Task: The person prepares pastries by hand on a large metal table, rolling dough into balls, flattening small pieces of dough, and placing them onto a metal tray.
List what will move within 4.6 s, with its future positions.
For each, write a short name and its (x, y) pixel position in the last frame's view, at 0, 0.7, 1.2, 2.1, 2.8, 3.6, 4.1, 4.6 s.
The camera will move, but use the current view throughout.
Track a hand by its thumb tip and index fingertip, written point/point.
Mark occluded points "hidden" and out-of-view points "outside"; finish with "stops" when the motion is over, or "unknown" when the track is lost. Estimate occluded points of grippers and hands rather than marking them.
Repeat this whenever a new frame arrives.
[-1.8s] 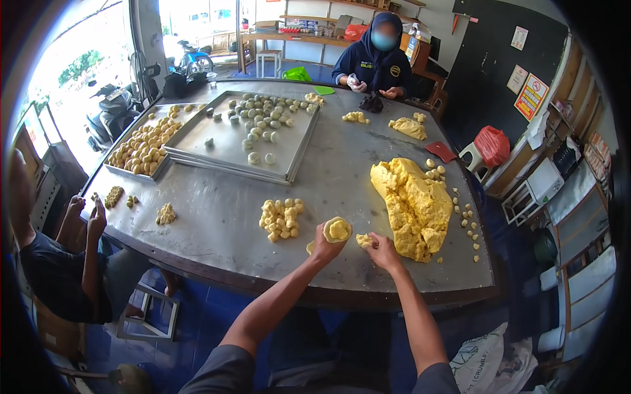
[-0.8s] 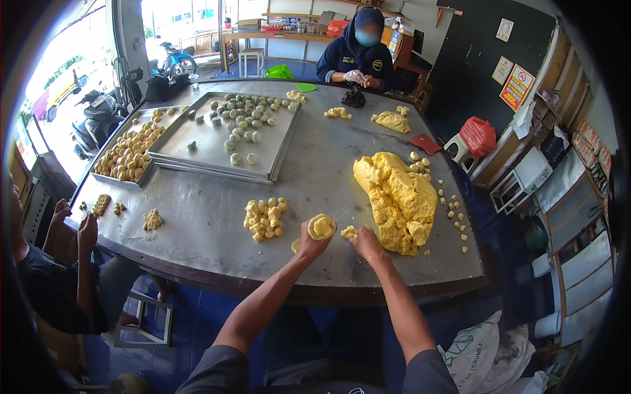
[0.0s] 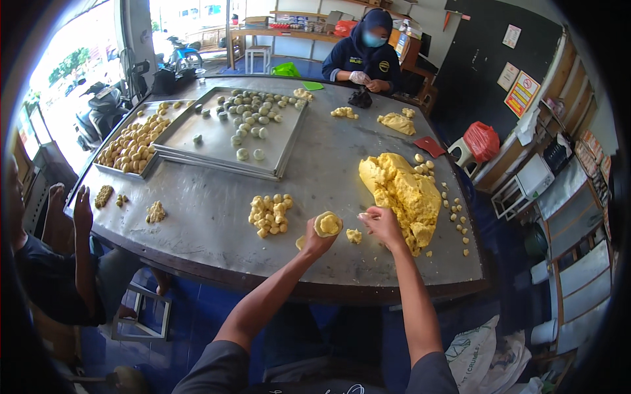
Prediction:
left hand: (342, 221)/(335, 225) (344, 231)/(339, 225) (344, 226)/(340, 223) (340, 230)/(337, 224) (338, 227)/(332, 219) (342, 236)/(335, 223) (346, 235)/(340, 231) (350, 237)/(344, 234)
right hand: (359, 216)/(364, 217) (333, 227)/(333, 221) (342, 221)/(341, 210) (330, 228)/(335, 209) (332, 217)/(349, 204) (330, 224)/(347, 206) (338, 222)/(336, 219) (341, 228)/(341, 222)

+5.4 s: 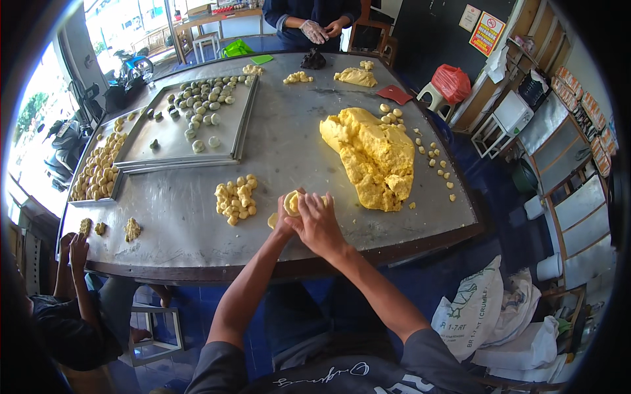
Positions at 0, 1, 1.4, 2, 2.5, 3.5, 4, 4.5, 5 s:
filled yellow dough pastry: (294, 203) (299, 203) (304, 211) (307, 215) (307, 213) (300, 206) stops
left hand: (314, 209)/(312, 200) (316, 203)/(310, 200) (322, 216)/(315, 203) (322, 219)/(318, 214) (322, 218)/(318, 212) (319, 208)/(313, 205) (321, 212)/(316, 210) stops
right hand: (286, 219)/(300, 196) (312, 187)/(318, 170) (301, 205)/(297, 194) (301, 211)/(301, 180) (303, 212)/(308, 181) (307, 207)/(315, 176) (308, 217)/(313, 180) (306, 215)/(314, 175) (304, 213)/(311, 178)

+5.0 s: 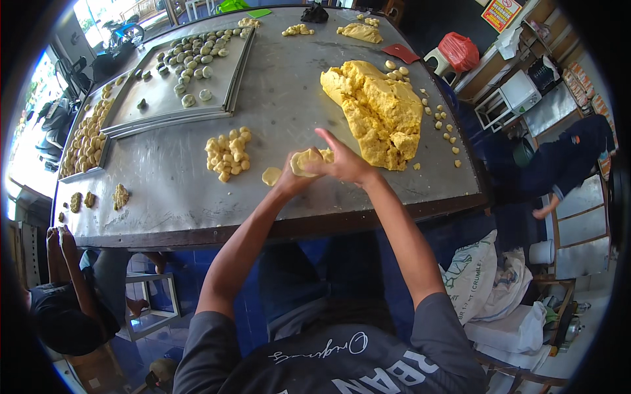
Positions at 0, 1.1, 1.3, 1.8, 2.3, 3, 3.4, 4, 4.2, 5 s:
filled yellow dough pastry: (307, 163) (315, 172) (316, 174) (315, 172) (314, 174) (307, 168) (308, 169) stops
right hand: (307, 167)/(316, 131) (315, 180)/(313, 169) (318, 162)/(324, 143) (314, 172)/(331, 140) (313, 172)/(315, 160) (303, 196)/(314, 159) (303, 197)/(313, 167) (297, 184)/(307, 173) (298, 177)/(307, 167) (304, 166)/(329, 132)

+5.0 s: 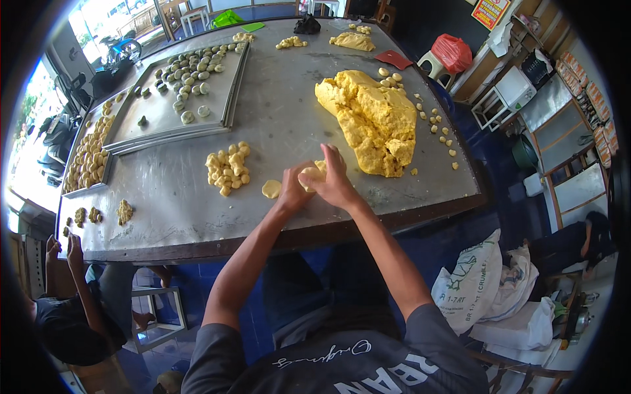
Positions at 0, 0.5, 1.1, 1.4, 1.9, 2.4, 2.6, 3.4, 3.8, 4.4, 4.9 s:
filled yellow dough pastry: (310, 179) (311, 178) (313, 180) (314, 182) (313, 181) (310, 177) (312, 177) (301, 172) (299, 171) (333, 191) (324, 219)
left hand: (323, 181)/(317, 173) (328, 183)/(322, 175) (328, 187)/(323, 175) (322, 192)/(316, 175) (329, 191)/(326, 179) (326, 185)/(324, 172) (326, 182)/(322, 176) (319, 175)/(311, 173) (320, 176)/(312, 173) (322, 210)/(320, 171) (289, 195)/(333, 183)
right hand: (301, 178)/(324, 143) (309, 204)/(320, 153) (318, 197)/(314, 180) (317, 195)/(314, 182) (307, 197)/(321, 150) (303, 195)/(314, 156) (303, 187)/(318, 149) (294, 188)/(310, 167) (284, 195)/(303, 161) (340, 186)/(330, 177) (318, 230)/(315, 199)

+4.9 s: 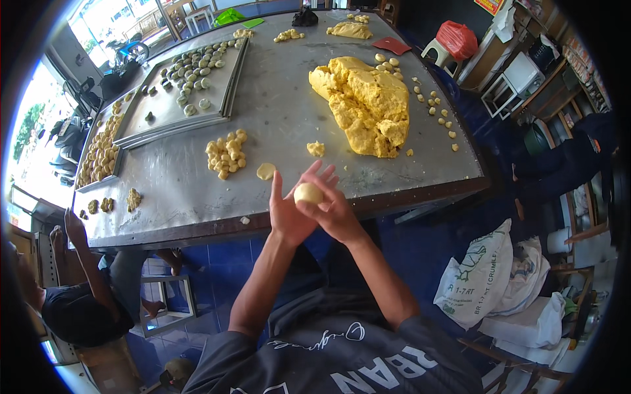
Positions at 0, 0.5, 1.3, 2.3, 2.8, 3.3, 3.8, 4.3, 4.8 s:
filled yellow dough pastry: (309, 195) (311, 208) (322, 223) (339, 219) (334, 216) (336, 221) (332, 219) stops
left hand: (276, 173)/(320, 162) (281, 185)/(327, 171) (292, 185)/(347, 188) (347, 227)/(352, 224) (342, 224)/(349, 219) (339, 224)/(346, 220) stops
right hand: (302, 205)/(301, 177) (300, 237)/(326, 171) (312, 234)/(308, 199) (333, 236)/(332, 199) (330, 236)/(328, 204) (329, 231)/(324, 207) stops

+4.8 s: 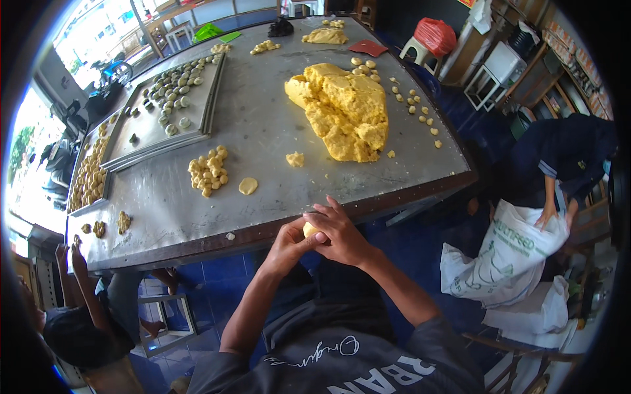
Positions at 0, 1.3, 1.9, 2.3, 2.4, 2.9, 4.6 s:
filled yellow dough pastry: (312, 230) (332, 243) (330, 238) (324, 238) (323, 237) hidden (325, 243)
left hand: (323, 236)/(327, 224) (339, 252)/(339, 238) (336, 242)/(340, 226) (330, 243)/(335, 227) (328, 243)/(331, 227) (329, 246)/(333, 232) (333, 252)/(333, 243)
right hand: (312, 242)/(306, 215) (323, 255)/(316, 224) (322, 245)/(325, 211) (319, 245)/(316, 216) (317, 244)/(314, 216) (317, 252)/(311, 223) (320, 256)/(315, 226)

